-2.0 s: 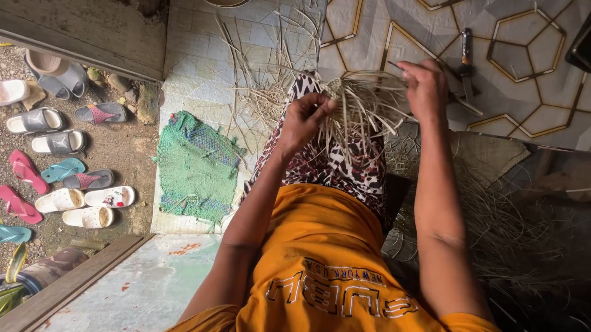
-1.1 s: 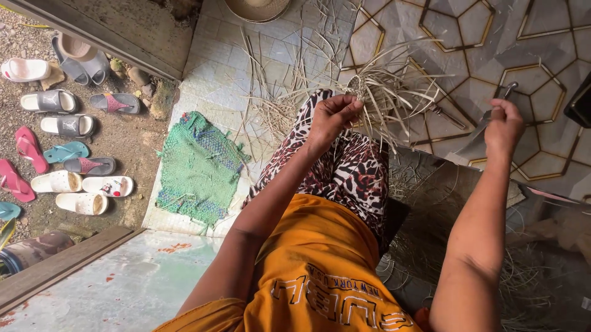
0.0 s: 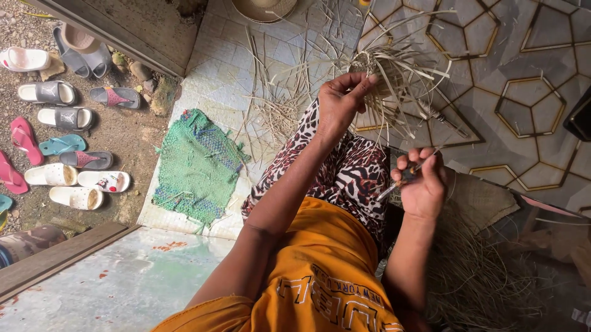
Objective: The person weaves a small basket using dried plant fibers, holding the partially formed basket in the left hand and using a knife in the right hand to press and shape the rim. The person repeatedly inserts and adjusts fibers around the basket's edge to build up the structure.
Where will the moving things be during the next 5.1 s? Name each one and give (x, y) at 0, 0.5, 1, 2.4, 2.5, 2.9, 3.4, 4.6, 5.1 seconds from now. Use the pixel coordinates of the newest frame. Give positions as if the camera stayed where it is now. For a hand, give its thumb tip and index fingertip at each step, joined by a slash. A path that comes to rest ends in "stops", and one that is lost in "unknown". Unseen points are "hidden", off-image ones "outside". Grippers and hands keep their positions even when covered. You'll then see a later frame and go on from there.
small woven fiber basket: (377, 68) (377, 79) (373, 78) (368, 67) (368, 67) (376, 72) (392, 92) (382, 88) (365, 78)
knife with dark handle: (404, 177) (399, 125) (401, 124) (386, 136) (386, 136) (382, 143) (366, 180) (398, 131) (413, 149)
left hand: (378, 77)/(373, 81) (390, 94)/(386, 93) (378, 90)/(374, 90) (366, 73)/(366, 77) (370, 72)/(369, 78) (381, 79)/(378, 84) (392, 101)/(391, 103) (382, 101)/(381, 101) (363, 86)/(362, 91)
right hand: (434, 157)/(421, 153) (379, 123)/(391, 134) (383, 129)/(394, 140) (382, 142)/(373, 159) (382, 144)/(373, 161) (383, 149)/(378, 170) (363, 188)/(363, 202) (378, 133)/(382, 138) (390, 157)/(390, 162)

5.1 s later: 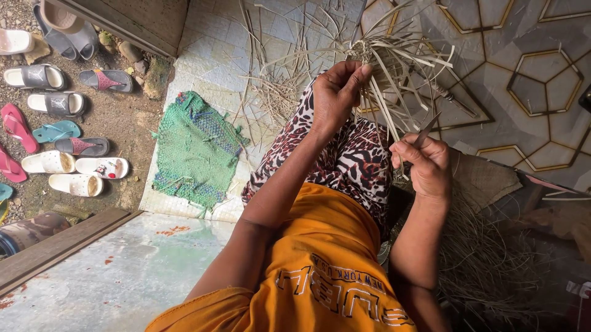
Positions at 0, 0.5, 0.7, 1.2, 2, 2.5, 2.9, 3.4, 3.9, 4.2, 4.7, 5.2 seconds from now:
small woven fiber basket: (371, 57) (359, 48) (360, 46) (359, 47) (374, 66) (372, 64) (374, 73) (385, 82) (376, 65) (366, 58) (358, 52) (356, 53)
knife with dark handle: (422, 136) (407, 140) (405, 137) (394, 136) (364, 154) (383, 126) (397, 108) (415, 115) (395, 122) (389, 124) (383, 134) (384, 132)
left hand: (368, 67)/(368, 73) (361, 60)/(363, 65) (361, 59)/(364, 63) (358, 58)/(361, 62) (376, 79)/(374, 83) (376, 73)/(372, 80) (378, 92)/(369, 66) (383, 102)/(396, 93) (371, 91)/(385, 83) (364, 87)/(378, 77) (356, 86)/(371, 75) (355, 84)/(371, 75)
right hand: (397, 144)/(397, 149) (391, 151)/(383, 149) (389, 149)/(383, 145) (387, 146)/(377, 149) (366, 158)/(367, 178) (369, 131)/(371, 119) (369, 110)/(373, 118) (386, 116)/(387, 120) (386, 131)/(377, 131) (391, 129)/(372, 142) (391, 133)/(367, 146) (382, 136)/(368, 149)

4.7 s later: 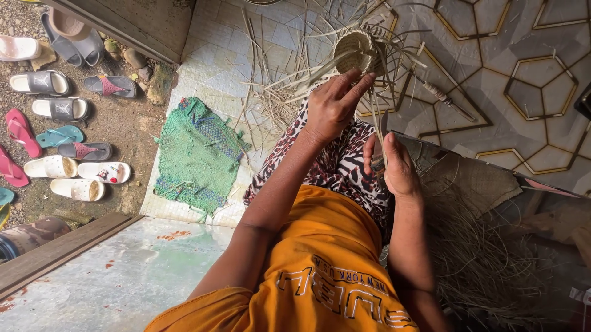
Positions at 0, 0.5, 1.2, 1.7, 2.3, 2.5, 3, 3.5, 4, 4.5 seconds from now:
small woven fiber basket: (358, 54) (357, 56) (355, 57) (364, 64) (358, 70) (349, 56) (364, 69) (360, 73) (367, 65) (375, 62)
knife with dark handle: (383, 134) (385, 133) (383, 134) (385, 135) (388, 169) (395, 153) (397, 123) (454, 138) (408, 117) (385, 133)
left hand: (357, 87)/(371, 76) (356, 86)/(371, 77) (354, 87)/(368, 79) (362, 92)/(373, 87) (361, 90)/(369, 85) (354, 74)/(357, 67) (361, 81)/(375, 65) (361, 90)/(370, 64) (370, 88)/(375, 82) (375, 93)/(383, 95)
right hand: (391, 133)/(368, 147) (382, 136)/(369, 149) (381, 137)/(371, 154) (385, 143)/(375, 162) (382, 176)/(378, 190) (393, 164)/(388, 173) (397, 135)/(385, 146) (446, 145)/(436, 135) (413, 127)/(403, 126) (412, 124)/(370, 132)

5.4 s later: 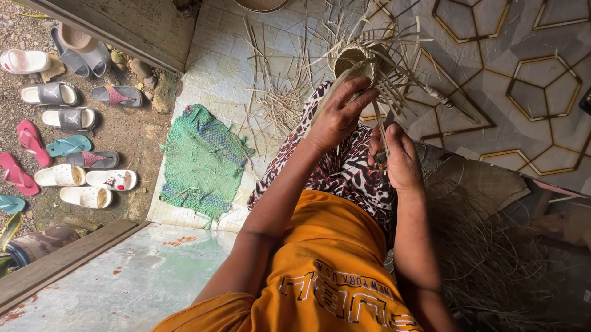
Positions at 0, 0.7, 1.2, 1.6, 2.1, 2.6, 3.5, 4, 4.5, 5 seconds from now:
small woven fiber basket: (358, 63) (351, 62) (351, 61) (351, 62) (351, 62) (351, 61) (352, 68) (367, 80) (346, 78) (358, 80)
knife with dark handle: (386, 131) (383, 127) (384, 129) (385, 132) (381, 134) (383, 133) (386, 140) (389, 141) (429, 152) (405, 123)
left hand: (360, 98)/(377, 94) (353, 95)/(370, 88) (354, 96)/(371, 90) (352, 98)/(369, 91) (351, 97)/(371, 90) (352, 97)/(369, 90) (353, 98)/(367, 92) (368, 105)/(379, 104) (351, 96)/(358, 75) (367, 106)/(373, 79)
right hand: (394, 126)/(373, 134) (380, 141)/(371, 141) (386, 138)/(369, 144) (386, 139)/(372, 147) (387, 137)/(368, 146) (385, 139)/(371, 149) (388, 146)/(376, 162) (394, 146)/(382, 165) (416, 161)/(417, 171) (375, 125)/(386, 117)

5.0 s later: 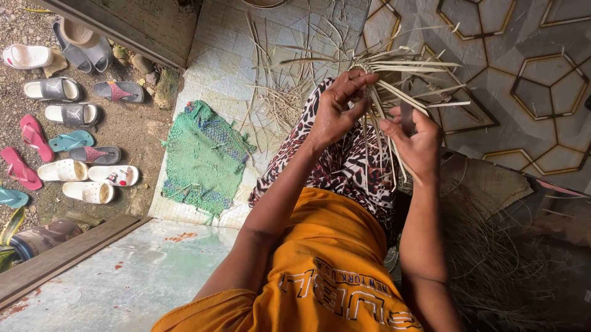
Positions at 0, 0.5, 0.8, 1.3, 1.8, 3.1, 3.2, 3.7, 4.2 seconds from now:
small woven fiber basket: (360, 76) (362, 81) (359, 78) (363, 67) (366, 72) (347, 77) (346, 76) (348, 77) (355, 80)
knife with dark handle: (407, 120) (400, 101) (405, 110) (405, 120) (406, 127) (394, 129) (394, 129) (392, 129) (387, 135)
left hand: (369, 102)/(375, 75) (379, 106)/(385, 96) (376, 99)/(384, 85) (378, 93)/(378, 99) (383, 102)/(380, 118) (386, 111)/(382, 121) (385, 107)/(382, 119) (390, 111)/(386, 123) (390, 119)/(383, 131)
right hand: (376, 121)/(388, 114) (382, 110)/(383, 114) (383, 119)/(385, 121) (384, 123)/(388, 124) (380, 134)/(385, 132) (394, 135)/(384, 144) (394, 134)/(384, 143) (391, 134)/(382, 151) (390, 140)/(388, 162)

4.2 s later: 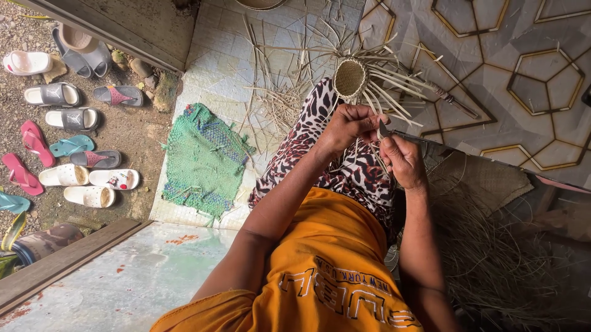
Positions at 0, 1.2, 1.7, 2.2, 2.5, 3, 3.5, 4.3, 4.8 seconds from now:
small woven fiber basket: (350, 78) (347, 77) (347, 82) (352, 83) (358, 81) (374, 81) (378, 100) (380, 104) (375, 99)
knife with dark handle: (383, 133) (417, 136) (419, 122) (429, 119) (451, 120) (430, 150) (416, 133) (414, 137) (411, 138)
left hand: (386, 117)/(379, 129) (388, 113)/(379, 127) (388, 121)/(385, 123) (356, 112)/(356, 93) (362, 105)/(367, 98) (379, 108)/(383, 101) (381, 131)/(384, 120) (386, 128)/(393, 114) (376, 126)/(383, 121)
right hand: (386, 137)/(384, 159) (394, 141)/(401, 139) (393, 123)/(392, 128) (401, 118)/(398, 123) (418, 115)/(416, 118) (401, 136)/(402, 135) (394, 121)/(399, 126) (388, 128)/(388, 135) (387, 134)/(384, 137)

